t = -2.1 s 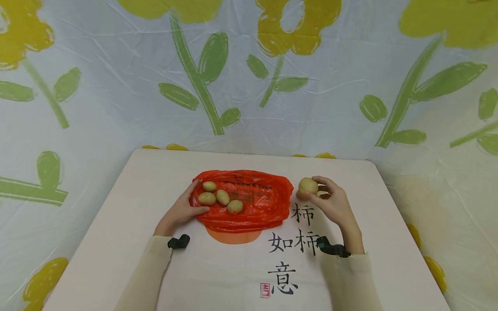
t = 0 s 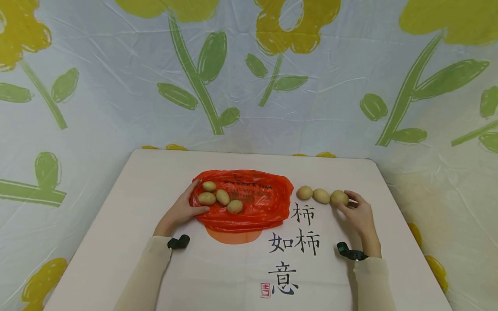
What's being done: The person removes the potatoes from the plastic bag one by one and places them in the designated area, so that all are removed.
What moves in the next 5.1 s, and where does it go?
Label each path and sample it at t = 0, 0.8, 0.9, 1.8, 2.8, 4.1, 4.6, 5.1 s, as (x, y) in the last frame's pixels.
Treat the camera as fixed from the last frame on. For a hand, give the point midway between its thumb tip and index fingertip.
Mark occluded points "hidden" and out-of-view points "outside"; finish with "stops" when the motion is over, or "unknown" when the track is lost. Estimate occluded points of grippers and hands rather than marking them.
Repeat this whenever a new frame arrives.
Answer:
right hand: (343, 197) (342, 197) (342, 197) (335, 180) (273, 167) (234, 198) (233, 207) (233, 208)

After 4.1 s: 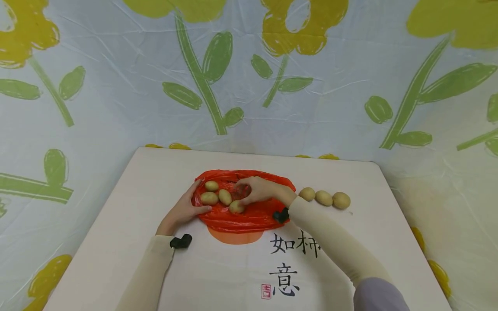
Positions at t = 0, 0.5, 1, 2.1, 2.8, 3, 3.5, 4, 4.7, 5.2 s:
yellow-brown potato: (237, 206) (237, 207) (237, 207) (245, 199) (271, 193) (281, 193) (302, 199) (309, 206) stops
right hand: (237, 198) (236, 207) (236, 209) (246, 199) (274, 194) (283, 194) (303, 200) (311, 207) stops

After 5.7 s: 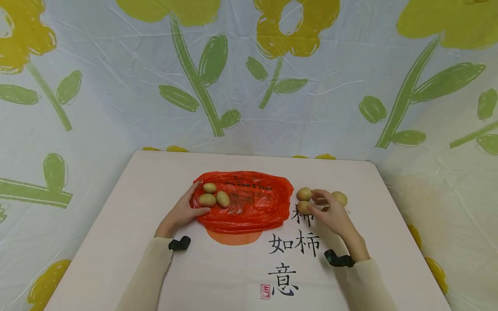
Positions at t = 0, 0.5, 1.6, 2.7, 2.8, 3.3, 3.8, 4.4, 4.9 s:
oval yellow potato: (223, 200) (223, 200) (223, 200) (223, 200) (223, 200) (223, 199) (223, 199) (222, 198) (226, 190)
right hand: (311, 201) (297, 187) (239, 178) (225, 188) (225, 190) (222, 196) (221, 199) (221, 197) (226, 190)

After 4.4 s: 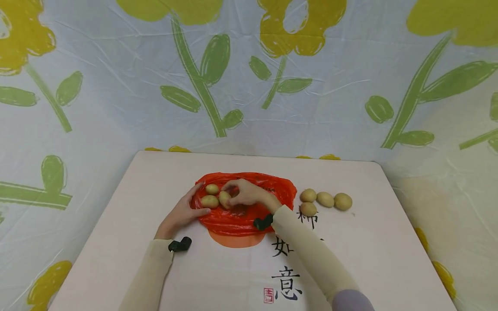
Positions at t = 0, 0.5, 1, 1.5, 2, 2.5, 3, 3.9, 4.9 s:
oval yellow potato: (225, 200) (229, 191) (245, 188) (270, 193) (298, 202) (317, 207) (331, 214) (328, 215) (324, 214)
right hand: (224, 199) (229, 192) (245, 187) (272, 193) (300, 201) (319, 206) (334, 214) (332, 214) (329, 213)

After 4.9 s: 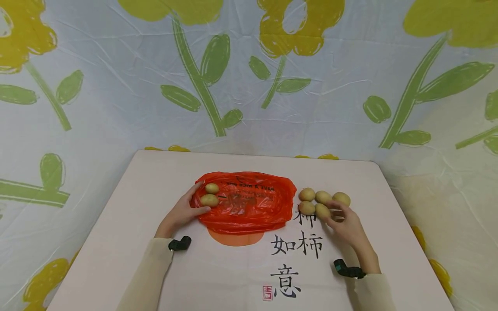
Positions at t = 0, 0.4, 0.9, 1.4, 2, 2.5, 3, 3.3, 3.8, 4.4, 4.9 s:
right hand: (328, 212) (330, 209) (315, 194) (275, 187) (249, 176) (231, 174) (218, 185) (214, 188) stops

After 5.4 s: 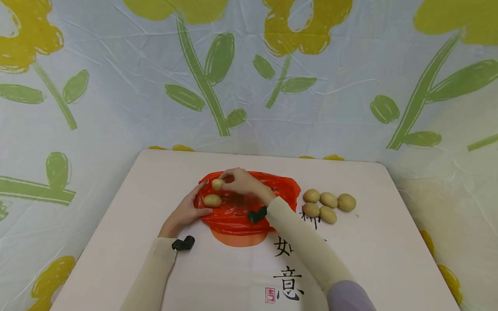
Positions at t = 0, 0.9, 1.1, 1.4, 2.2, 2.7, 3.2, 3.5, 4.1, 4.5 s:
small yellow potato: (218, 184) (245, 186) (254, 187) (268, 193) (312, 209) (332, 215) (349, 216) (350, 218) (346, 218) (344, 217)
right hand: (219, 185) (247, 187) (256, 189) (272, 196) (317, 211) (336, 217) (354, 216) (357, 218) (352, 217) (350, 216)

